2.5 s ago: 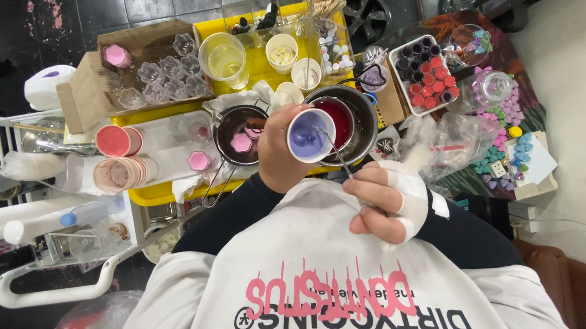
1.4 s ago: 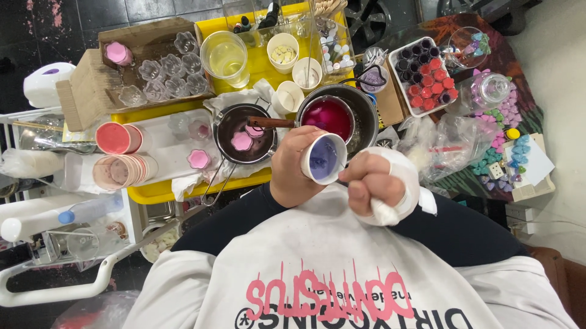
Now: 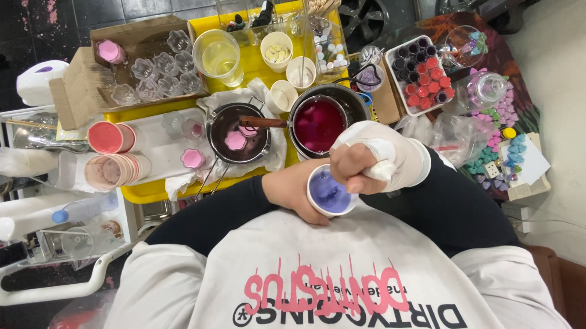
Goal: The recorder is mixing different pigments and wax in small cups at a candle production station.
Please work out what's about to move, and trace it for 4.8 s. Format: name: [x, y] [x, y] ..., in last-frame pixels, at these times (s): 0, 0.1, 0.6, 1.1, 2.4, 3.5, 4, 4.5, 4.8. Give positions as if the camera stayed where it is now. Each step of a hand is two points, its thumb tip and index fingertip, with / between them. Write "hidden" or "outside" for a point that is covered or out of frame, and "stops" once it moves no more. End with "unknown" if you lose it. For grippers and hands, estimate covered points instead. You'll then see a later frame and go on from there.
white paper cup with purple wax: [331, 190] [328, 187] [323, 177] [327, 163] [322, 133] [333, 168] [327, 178] [330, 184] [331, 168]
long metal spoon with white-wrapped handle: [359, 179] [358, 173] [361, 160] [365, 161] [358, 157] [352, 147] [343, 158] [343, 160] [349, 156]
left hand: [321, 229]/[350, 189] [323, 224]/[353, 182] [331, 210]/[341, 158] [345, 187]/[339, 140] [342, 143]/[307, 101] [337, 186]/[351, 144] [323, 201]/[352, 170] [313, 209]/[355, 186] [316, 200]/[348, 172]
right hand: [345, 194]/[355, 179] [344, 180]/[354, 170] [378, 158]/[368, 150] [374, 167]/[376, 157] [373, 164]/[376, 162] [351, 113]/[357, 131] [329, 126]/[345, 142] [315, 131]/[331, 144] [338, 130]/[346, 143]

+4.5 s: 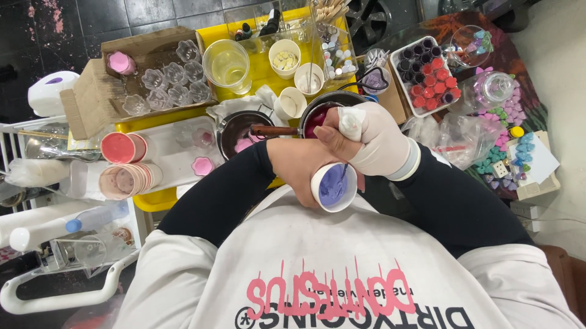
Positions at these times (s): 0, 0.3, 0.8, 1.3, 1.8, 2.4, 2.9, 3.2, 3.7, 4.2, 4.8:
white paper cup with purple wax: [334, 186] [335, 170] [333, 158] [340, 162] [335, 146] [329, 149] [330, 148] [329, 151] [325, 164] [327, 175] [325, 170]
long metal spoon with white-wrapped handle: [347, 163] [353, 158] [362, 174] [369, 182] [362, 168] [364, 170] [362, 177] [361, 176] [365, 173] [355, 162] [345, 141]
left hand: [318, 212]/[359, 188] [321, 202]/[353, 174] [347, 173]/[346, 131] [355, 179]/[352, 136] [350, 167]/[346, 130] [337, 179]/[338, 131] [340, 170]/[334, 122] [344, 169]/[334, 130] [335, 185]/[336, 144] [333, 205]/[340, 158] [339, 191]/[335, 149]
right hand: [319, 134]/[335, 147] [342, 133]/[350, 145] [354, 228]/[379, 209] [361, 230]/[382, 214] [350, 204]/[369, 200] [358, 217]/[384, 202] [354, 211]/[376, 205] [360, 210]/[375, 203] [384, 190]/[382, 182] [365, 140]/[368, 155] [346, 91]/[350, 117]

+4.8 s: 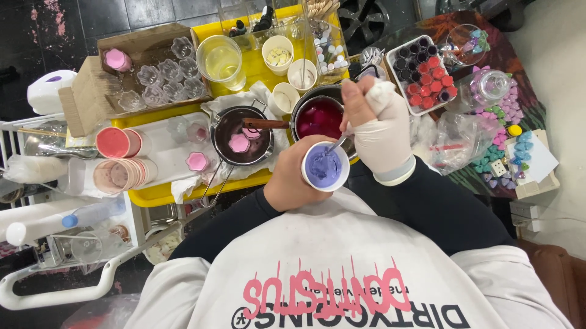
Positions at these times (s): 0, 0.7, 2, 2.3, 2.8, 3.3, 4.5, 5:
white paper cup with purple wax: [325, 166] [329, 188] [332, 137] [333, 144] [330, 153] [332, 144] [328, 109] [312, 111]
long metal spoon with white-wrapped handle: [344, 137] [352, 181] [363, 158] [363, 156] [360, 150] [369, 132] [376, 116] [365, 135]
left hand: [338, 188]/[334, 145] [322, 220]/[347, 181] [343, 147]/[329, 112] [345, 151]/[329, 119] [344, 155]/[326, 129] [348, 153]/[328, 118] [328, 120]/[342, 104] [304, 119]/[324, 88]
right hand: [346, 87]/[349, 113] [338, 195]/[358, 179] [369, 174]/[376, 171] [383, 170]/[383, 167] [379, 138]/[373, 146] [401, 101]/[393, 114] [403, 89]/[394, 103] [369, 140]/[377, 135]

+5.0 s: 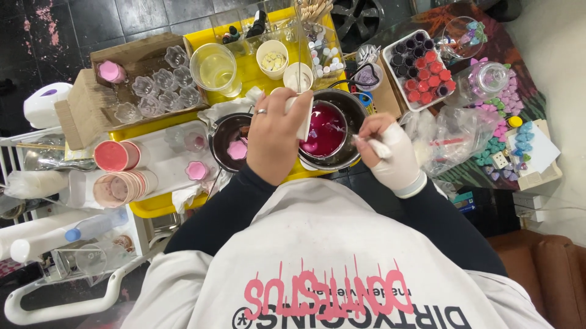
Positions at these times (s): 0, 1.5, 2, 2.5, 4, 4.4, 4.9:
white paper cup with purple wax: [299, 115] [291, 134] stops
long metal spoon with white-wrapped handle: [354, 137] [361, 137] [349, 127] [359, 133] [376, 110] [380, 112] [374, 115]
left hand: [292, 124]/[309, 92] [310, 150]/[276, 116] stops
right hand: [358, 142]/[366, 136] [376, 133]/[383, 127] [358, 121]/[359, 115] [372, 132]/[380, 122] [394, 91]/[411, 82] [400, 97]/[414, 88] [394, 107]/[407, 93]

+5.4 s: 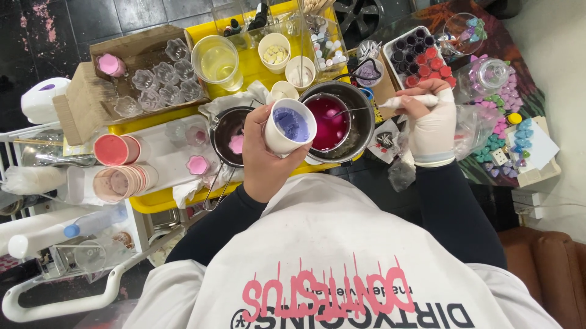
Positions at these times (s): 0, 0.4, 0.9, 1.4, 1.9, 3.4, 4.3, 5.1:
white paper cup with purple wax: [290, 126] [296, 116] [297, 137] [302, 149] [300, 162] [298, 159] [285, 151] [259, 135]
long metal spoon with white-wrapped handle: [380, 106] [392, 91] [345, 170] [336, 175] [334, 175] [309, 144] [312, 122] [293, 133]
left hand: [309, 145]/[275, 107] [303, 136]/[276, 104] [275, 111]/[308, 117] [287, 115]/[311, 130] [295, 125]/[310, 139] [287, 134]/[296, 134] [257, 134]/[282, 126] [231, 117]/[239, 116]
right hand: [407, 97]/[422, 83] [431, 85]/[440, 78] [365, 214]/[385, 195] [351, 219]/[369, 201] [367, 214]/[378, 189] [317, 144]/[331, 130] [344, 111]/[355, 98] [304, 152]/[304, 137]

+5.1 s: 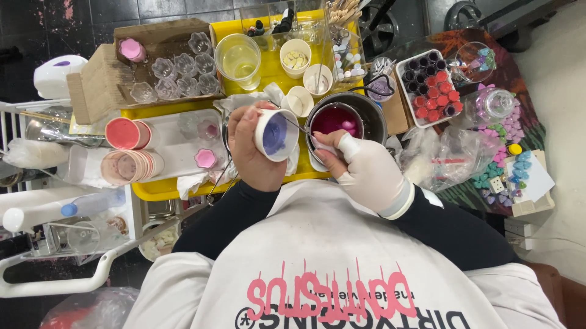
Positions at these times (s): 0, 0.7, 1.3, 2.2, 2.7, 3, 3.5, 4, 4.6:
white paper cup with purple wax: [276, 134] [268, 122] [272, 127] [265, 130] [269, 132] [271, 135] [281, 131] [277, 132] [284, 143]
long metal spoon with white-wrapped handle: [309, 136] [300, 134] [309, 138] [315, 147] [315, 147] [314, 149] [318, 149] [324, 145] [311, 152]
left hand: [250, 114]/[258, 113] [237, 110]/[244, 108] [246, 116]/[254, 117] [234, 115]/[243, 115] [239, 118]/[249, 119] [247, 120]/[253, 121] [254, 113]/[264, 114] [248, 116]/[256, 117] [269, 119]/[276, 123]
right hand: [319, 156]/[320, 141] [305, 149]/[303, 149] [319, 152]/[318, 153] [323, 158]/[324, 158] [324, 159]/[324, 159] [323, 161]/[323, 161] [328, 161]/[330, 157] [334, 155]/[336, 154] [319, 161]/[322, 159]

